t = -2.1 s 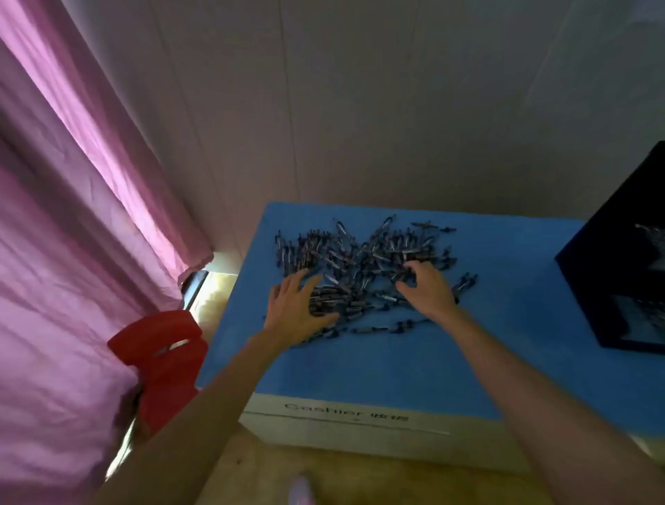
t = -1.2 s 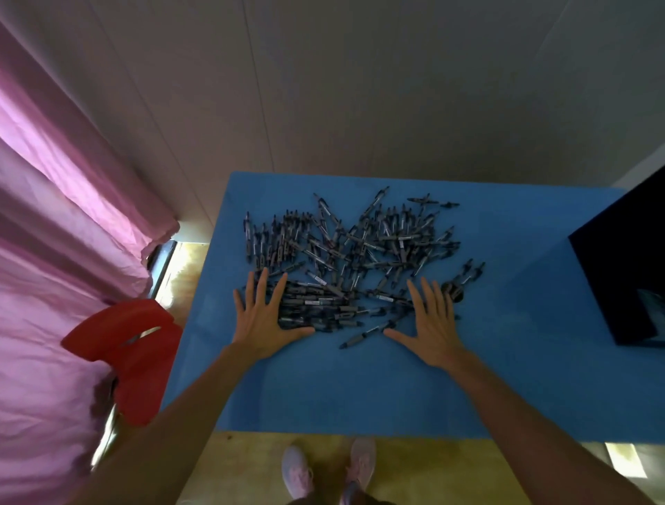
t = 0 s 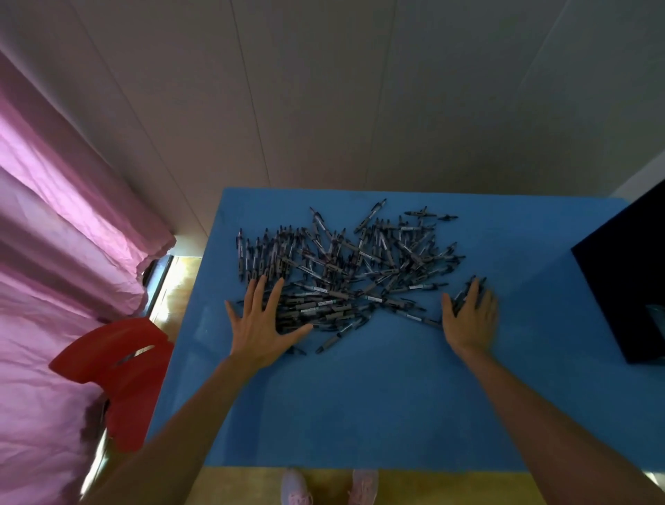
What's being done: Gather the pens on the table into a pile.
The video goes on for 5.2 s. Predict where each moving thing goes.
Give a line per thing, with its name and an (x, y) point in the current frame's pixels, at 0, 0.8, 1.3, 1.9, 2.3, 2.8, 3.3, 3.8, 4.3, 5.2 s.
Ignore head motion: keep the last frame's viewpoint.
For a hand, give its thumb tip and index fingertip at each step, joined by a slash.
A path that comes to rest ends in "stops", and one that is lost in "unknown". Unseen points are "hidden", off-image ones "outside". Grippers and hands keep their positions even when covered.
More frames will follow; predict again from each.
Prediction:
pile of black pens: (345, 271) (336, 271) (338, 272) (336, 274) (336, 269) (337, 271) (332, 274) (335, 277) (333, 281) (332, 289)
left hand: (309, 322)/(279, 277) (290, 284)/(256, 270) (298, 280)/(271, 262) (300, 353)/(282, 289) (316, 307)/(288, 270) (305, 298)/(286, 273) (267, 257)/(240, 243) (274, 251)/(258, 235) (290, 256)/(266, 239) (293, 261)/(279, 241)
right hand: (445, 297)/(479, 282) (384, 271)/(409, 252) (373, 280)/(396, 255) (339, 363)/(361, 298) (346, 330)/(373, 276) (347, 339)/(374, 282) (411, 243)/(426, 229) (425, 219)/(429, 212) (377, 234)/(380, 221) (351, 246)/(356, 231)

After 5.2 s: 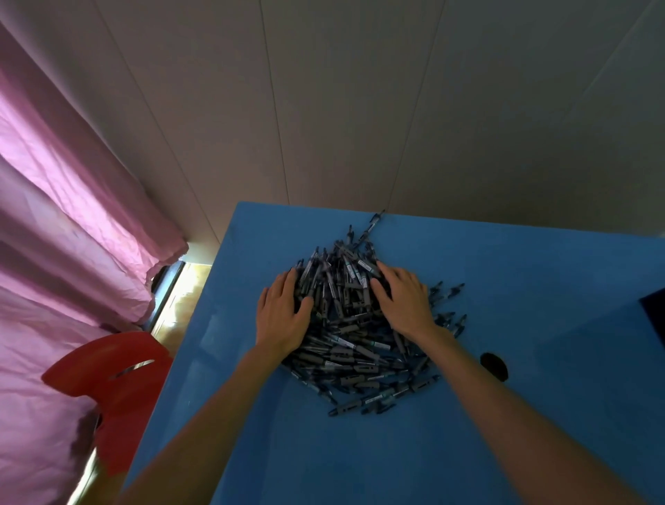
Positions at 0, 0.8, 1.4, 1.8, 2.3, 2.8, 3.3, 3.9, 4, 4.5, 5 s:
left hand: (307, 295)/(293, 268) (307, 292)/(291, 265) (308, 294)/(285, 266) (312, 296)/(289, 267) (315, 300)/(293, 271) (318, 307)/(297, 277) (319, 309)/(297, 278) (325, 310)/(302, 279) (320, 313)/(300, 282) (310, 372)/(287, 314) (311, 438)/(289, 339)
right hand: (374, 280)/(381, 261) (385, 241)/(369, 213) (400, 262)/(394, 254) (385, 275)/(394, 257) (397, 283)/(406, 263) (447, 327)/(477, 316) (407, 308)/(431, 284) (378, 310)/(393, 284) (382, 316)/(397, 287) (410, 361)/(438, 323) (404, 437)/(436, 371)

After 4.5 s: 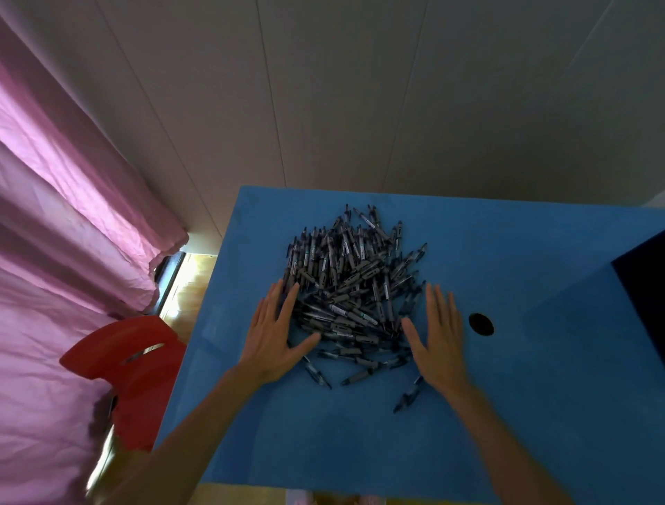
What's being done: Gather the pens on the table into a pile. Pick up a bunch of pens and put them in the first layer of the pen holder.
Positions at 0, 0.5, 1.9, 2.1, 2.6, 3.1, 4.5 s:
bunch of black pens: hidden hidden (291, 267) (290, 264) (292, 262) (285, 258) (289, 251)
left hand: (319, 331)/(295, 282) (322, 387)/(299, 304) (283, 283)/(270, 273) (294, 265)/(280, 270) (299, 263)/(283, 279) (286, 263)/(279, 278) (309, 265)/(283, 267)
right hand: (407, 318)/(431, 285) (403, 386)/(430, 327) (371, 319)/(385, 285) (366, 297)/(375, 272) (364, 282)/(368, 260) (375, 281)/(379, 258) (363, 280)/(371, 255)

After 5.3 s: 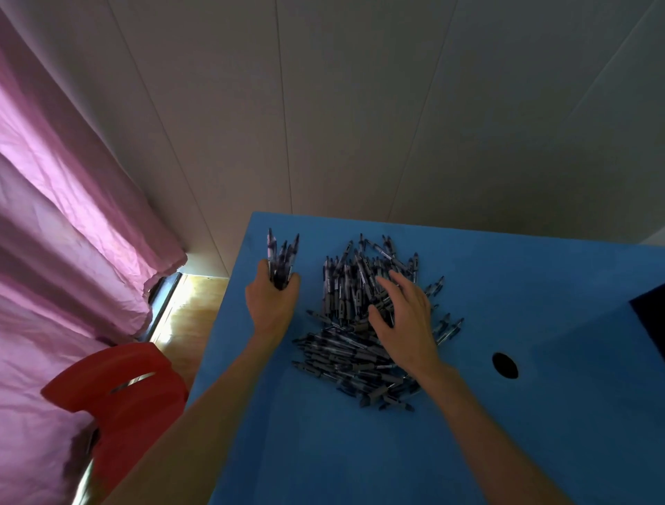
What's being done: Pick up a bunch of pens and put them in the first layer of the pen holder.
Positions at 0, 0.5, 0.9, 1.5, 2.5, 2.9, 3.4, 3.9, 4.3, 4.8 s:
bunch of black pens: (281, 264) (277, 274) (277, 277) (274, 267) (586, 343) outside outside outside outside outside
left hand: (293, 276)/(282, 283) (290, 262)/(285, 270) (290, 279)/(281, 287) (285, 274)/(275, 283) (559, 361)/(558, 364) outside outside outside outside outside
right hand: (372, 306)/(379, 277) (363, 302)/(369, 273) (375, 302)/(377, 277) (374, 298)/(374, 273) outside outside outside outside outside outside

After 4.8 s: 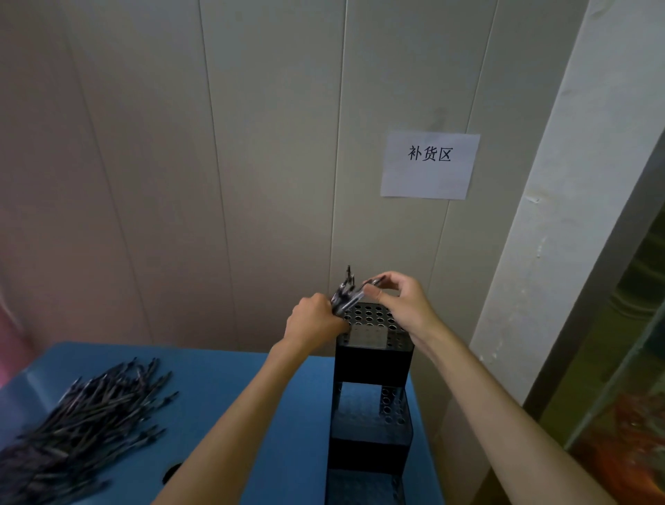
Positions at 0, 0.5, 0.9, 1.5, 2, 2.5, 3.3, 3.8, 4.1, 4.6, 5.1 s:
bunch of black pens: (342, 299) (331, 292) (330, 293) (340, 292) (350, 287) (345, 291) (335, 288) (341, 288) (351, 285) (350, 287) (337, 283)
black pen: (359, 294) (379, 267) (362, 279) (362, 288) stops
black pen: hidden hidden hidden hidden hidden hidden hidden hidden (361, 283) (367, 276) (394, 266)
left hand: (340, 324)/(331, 322) (330, 307)/(318, 313) (329, 313)/(318, 313) (339, 311)/(331, 314) (351, 302)/(342, 309) (344, 308)/(335, 313) (335, 302)/(329, 307) (340, 303)/(334, 308) (359, 297)/(348, 305) (350, 301)/(345, 307) (338, 298)/(330, 305)
right hand: (364, 287)/(367, 286) (384, 254)/(384, 251) (364, 270)/(365, 265) (369, 300)/(368, 293) (352, 294)/(353, 294) (373, 277)/(368, 283) (372, 272)/(372, 273) (374, 289)/(374, 294) (353, 285)/(355, 296) (372, 275)/(366, 276) (401, 256)/(399, 250)

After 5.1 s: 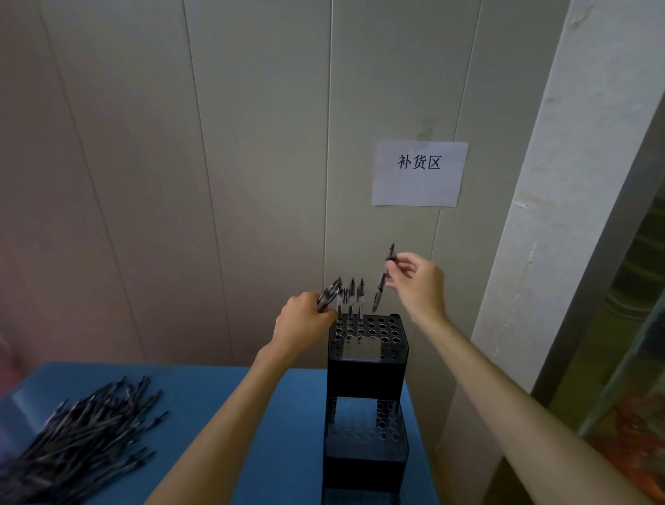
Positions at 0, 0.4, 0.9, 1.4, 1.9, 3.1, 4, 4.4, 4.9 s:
bunch of black pens: (327, 296) (330, 296) (334, 297) (336, 300) (348, 303) (334, 298) (344, 302) (356, 305) (341, 308)
black pen: (383, 278) (376, 287) (371, 296) (375, 304) (377, 297) stops
black pen: hidden hidden hidden hidden (363, 298) (384, 286) (388, 298) stops
black pen: hidden hidden hidden hidden hidden hidden hidden (365, 299) (405, 281)
left hand: (329, 312)/(320, 319) (331, 311)/(323, 318) (335, 313)/(328, 319) (337, 316)/(329, 322) (359, 315)/(351, 323) (337, 316)/(327, 319) (346, 319)/(337, 324) (370, 315)/(361, 324) (348, 315)/(346, 312)
right hand: (391, 267)/(389, 260) (380, 281)/(378, 274) (371, 292)/(371, 287) (373, 300)/(377, 303) (358, 303)/(352, 301) (386, 282)/(386, 277) (378, 291)/(383, 293) (363, 302)/(360, 298) (411, 269)/(408, 266)

